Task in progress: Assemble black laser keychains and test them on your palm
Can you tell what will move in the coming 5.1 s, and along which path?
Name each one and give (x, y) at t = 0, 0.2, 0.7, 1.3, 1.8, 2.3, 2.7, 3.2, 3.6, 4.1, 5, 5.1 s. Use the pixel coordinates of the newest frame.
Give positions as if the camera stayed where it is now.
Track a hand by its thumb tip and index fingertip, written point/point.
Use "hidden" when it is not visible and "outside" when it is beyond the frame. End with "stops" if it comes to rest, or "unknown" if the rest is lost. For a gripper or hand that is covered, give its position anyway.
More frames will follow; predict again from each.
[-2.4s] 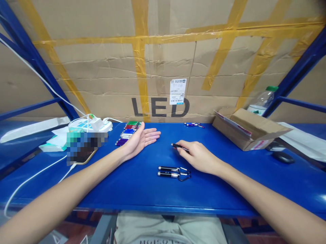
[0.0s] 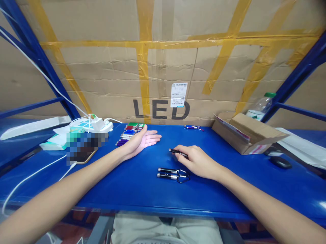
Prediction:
black laser keychain: (177, 152) (179, 148) (178, 150) (178, 151) (177, 151) (178, 152) (173, 155) (171, 157) stops
black laser keychain: (167, 170) (167, 170) (167, 170) (167, 170) (167, 170) (167, 170) (167, 170) (167, 170) (170, 168) (181, 140) stops
left hand: (148, 124)/(159, 131) (148, 124)/(159, 132) (148, 124)/(160, 132) (147, 124)/(160, 133) (148, 123)/(160, 133) (147, 124)/(160, 133) (148, 124)/(160, 133) (148, 123)/(160, 132) (154, 128)/(161, 133) (155, 131)/(161, 136) (158, 138)/(162, 140) (158, 141)/(161, 142)
right hand: (176, 153)/(173, 156) (178, 150)/(175, 152) (177, 151)/(173, 152) (177, 152)/(174, 155) (176, 152)/(172, 155) (177, 155)/(173, 152) (175, 156)/(173, 157) (171, 163)/(170, 164) (171, 168)/(173, 169) (184, 139)/(178, 141) (179, 143)/(178, 148) (180, 142)/(179, 147)

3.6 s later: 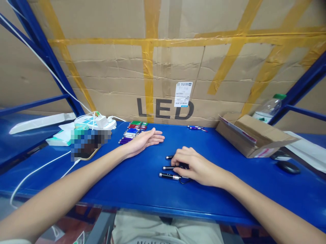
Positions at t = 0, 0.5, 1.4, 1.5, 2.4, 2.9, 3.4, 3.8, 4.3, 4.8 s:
black laser keychain: (172, 168) (184, 140) (184, 142) (185, 142) (184, 145) (183, 149) stops
left hand: (157, 127)/(163, 133) (158, 130)/(164, 135) (161, 137)/(164, 139) (161, 140)/(163, 141) (149, 121)/(162, 128) (147, 119)/(161, 129) (147, 119)/(162, 128) (144, 118)/(161, 127) (147, 119)/(162, 129) (146, 119)/(162, 130)
right hand: (173, 168)/(175, 169) (187, 139)/(181, 141) (182, 143)/(181, 148) (183, 141)/(182, 147) (180, 146)/(179, 149) (179, 149)/(178, 153) (179, 149)/(179, 154) (179, 147)/(177, 152) (179, 150)/(179, 155) (180, 150)/(181, 156)

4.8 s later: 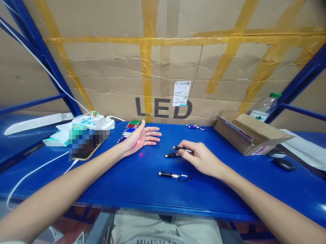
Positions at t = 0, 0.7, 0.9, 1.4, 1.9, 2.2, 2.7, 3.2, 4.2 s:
black laser keychain: (181, 148) (180, 149) (180, 150) (180, 147) (178, 150) (180, 149) (180, 147) (178, 151) (176, 153)
right hand: (179, 150)/(180, 155) (178, 150)/(180, 156) (179, 151)/(180, 156) (179, 149)/(175, 151) (177, 152)/(173, 154) (178, 150)/(175, 153) (178, 148)/(175, 151) (177, 152)/(174, 156) (176, 155)/(171, 155)

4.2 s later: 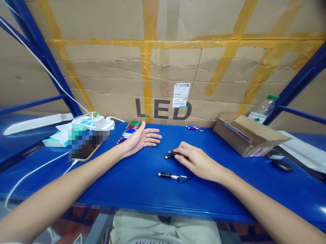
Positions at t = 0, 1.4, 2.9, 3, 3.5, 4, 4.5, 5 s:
black laser keychain: (168, 176) (168, 171) (179, 154) (179, 156) (178, 156) (181, 151) stops
right hand: (176, 156)/(171, 156) (170, 174)/(172, 173) (175, 155)/(177, 158) (174, 157)/(176, 158) (175, 156)/(172, 159) (177, 151)/(175, 153) stops

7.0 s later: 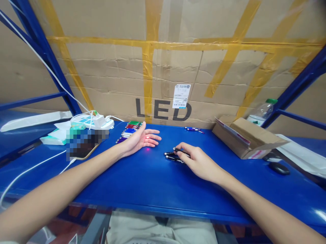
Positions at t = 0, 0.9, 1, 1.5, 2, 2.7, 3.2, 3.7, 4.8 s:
black laser keychain: (181, 151) (177, 152) (177, 152) (175, 156) (178, 150) (177, 154) (176, 154) (174, 161) (176, 151)
right hand: (176, 152)/(176, 156) (175, 153)/(170, 155) (175, 154)/(170, 157) (174, 157)/(168, 159) (177, 152)/(170, 151) (175, 155)/(170, 158) (174, 157)/(172, 156) (176, 164)/(176, 163) (179, 153)/(177, 154)

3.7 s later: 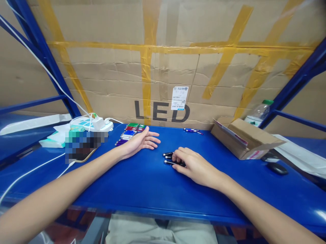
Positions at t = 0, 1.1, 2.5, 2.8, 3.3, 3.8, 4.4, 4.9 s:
black laser keychain: (169, 158) (169, 158) (169, 158) (169, 158) (172, 156) (167, 158) (164, 159) (160, 160)
black laser keychain: (169, 155) (169, 155) (169, 155) (169, 155) (170, 153) (166, 155) (164, 156) (160, 158)
black laser keychain: (172, 163) (174, 152) (174, 159) (174, 160) (176, 160) (169, 162) (166, 162) (162, 163)
left hand: (150, 126)/(160, 135) (149, 125)/(160, 136) (157, 135)/(162, 140) (158, 137)/(162, 141) (163, 151)/(165, 147) (166, 167)/(168, 155) (165, 163)/(165, 158) (163, 165)/(164, 159)
right hand: (175, 165)/(175, 164) (177, 154)/(175, 156) (176, 160)/(172, 159) (174, 162)/(175, 160) (180, 160)/(171, 150) (176, 162)/(176, 161) (173, 163)/(173, 161) (173, 166)/(173, 163)

